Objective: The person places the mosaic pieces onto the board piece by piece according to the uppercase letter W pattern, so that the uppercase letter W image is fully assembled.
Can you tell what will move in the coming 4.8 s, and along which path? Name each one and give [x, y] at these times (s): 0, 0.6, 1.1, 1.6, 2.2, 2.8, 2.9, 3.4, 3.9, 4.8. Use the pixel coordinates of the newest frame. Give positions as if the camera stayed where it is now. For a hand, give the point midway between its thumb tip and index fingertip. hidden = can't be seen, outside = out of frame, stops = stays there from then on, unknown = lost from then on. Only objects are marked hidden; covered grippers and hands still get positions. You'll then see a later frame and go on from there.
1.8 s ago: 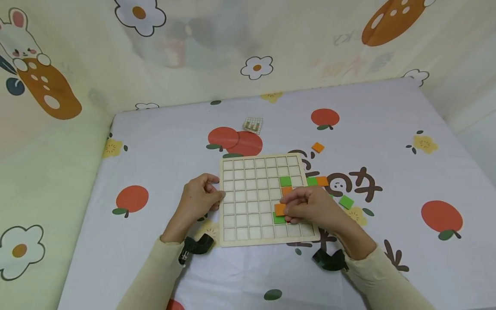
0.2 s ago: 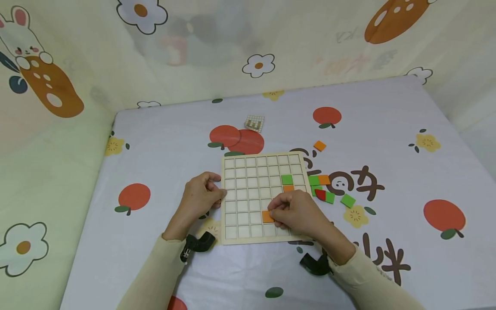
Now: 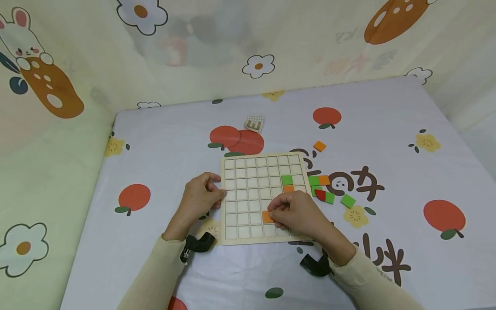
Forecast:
green square tile: [314, 180] [314, 180] [314, 180] [314, 180] [314, 180] [315, 184] [315, 184] [304, 181] [280, 196] [268, 203]
right hand: [277, 213] [289, 203] [322, 180] [329, 174] [323, 180] [322, 183] [322, 182] [312, 179] [289, 192] [276, 199]

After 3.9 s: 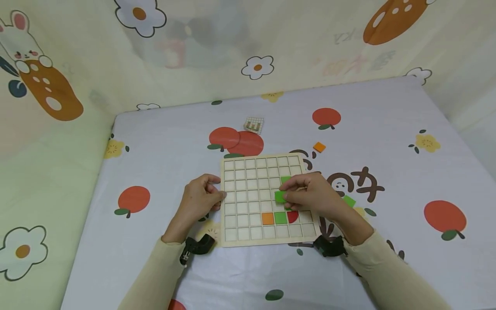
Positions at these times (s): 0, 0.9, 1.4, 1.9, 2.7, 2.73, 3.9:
green square tile: [280, 197] [267, 204] stops
right hand: [289, 193] [276, 200] [275, 201] [276, 202] [298, 188] [301, 187] [331, 188]

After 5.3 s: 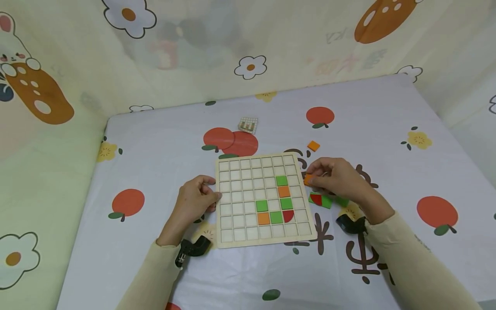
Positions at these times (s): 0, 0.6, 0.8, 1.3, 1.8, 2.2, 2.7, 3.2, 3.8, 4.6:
orange square tile: [308, 179] [306, 179] [306, 179] [306, 179] [305, 179] [304, 178] [288, 180] [266, 190] [262, 192] [260, 194]
right hand: [314, 178] [310, 180] [310, 179] [310, 179] [311, 179] [309, 179] [294, 183] [274, 192] [270, 193] [270, 193]

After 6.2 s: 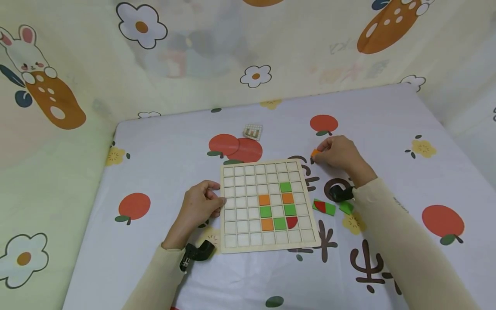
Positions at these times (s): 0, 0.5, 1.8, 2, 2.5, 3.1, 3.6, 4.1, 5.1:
green square tile: [346, 208] [346, 208] [346, 208] [346, 208] [346, 208] [325, 200] [284, 188] [252, 185] [241, 189]
right hand: [322, 156] [323, 157] [343, 197] [348, 206] [348, 208] [330, 201] [292, 189] [262, 186] [253, 190]

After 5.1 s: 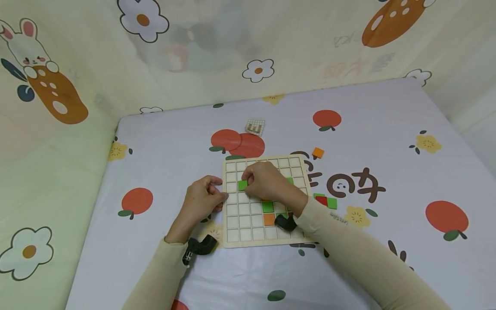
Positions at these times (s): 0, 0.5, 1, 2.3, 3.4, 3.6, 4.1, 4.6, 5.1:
orange square tile: [318, 152] [318, 152] [318, 152] [317, 154] [314, 162] [315, 162] [303, 167] [278, 176] [260, 185]
right hand: [255, 185] [254, 185] [253, 184] [323, 156] [320, 163] [321, 163] [309, 169] [285, 178] [268, 187]

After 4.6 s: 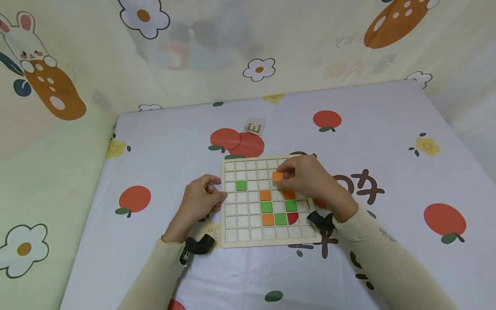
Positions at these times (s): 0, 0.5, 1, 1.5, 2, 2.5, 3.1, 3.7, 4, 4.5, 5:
orange square tile: [277, 177] [259, 185] [249, 191] [244, 195] stops
right hand: [284, 178] [267, 187] [258, 194] [255, 197] [252, 199] [253, 198] [254, 195] [311, 186] [330, 194] [332, 203] [336, 199]

